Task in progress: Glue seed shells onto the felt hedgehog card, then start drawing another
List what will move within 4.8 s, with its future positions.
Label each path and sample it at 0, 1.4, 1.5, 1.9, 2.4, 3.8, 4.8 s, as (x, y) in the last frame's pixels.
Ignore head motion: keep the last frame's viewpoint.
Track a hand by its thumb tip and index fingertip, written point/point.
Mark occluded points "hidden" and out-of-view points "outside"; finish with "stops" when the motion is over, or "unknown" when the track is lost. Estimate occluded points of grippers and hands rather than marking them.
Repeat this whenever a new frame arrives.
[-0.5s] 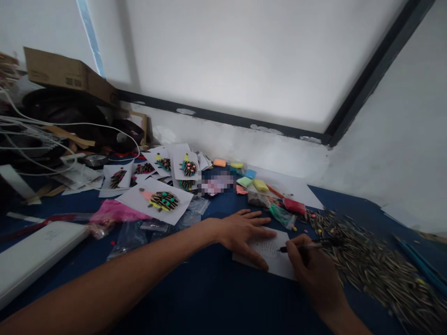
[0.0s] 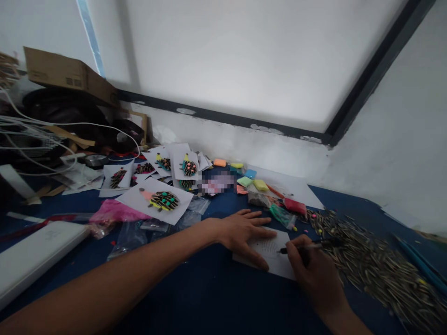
black pen: (312, 246) (312, 245) (312, 245) (312, 245) (309, 251) (299, 254) (301, 251)
right hand: (287, 241)/(289, 254) (289, 240)/(291, 252) (289, 240)/(290, 251) (289, 240)/(290, 253) (282, 245)/(282, 258) (273, 247)/(275, 259) (276, 245)/(277, 260)

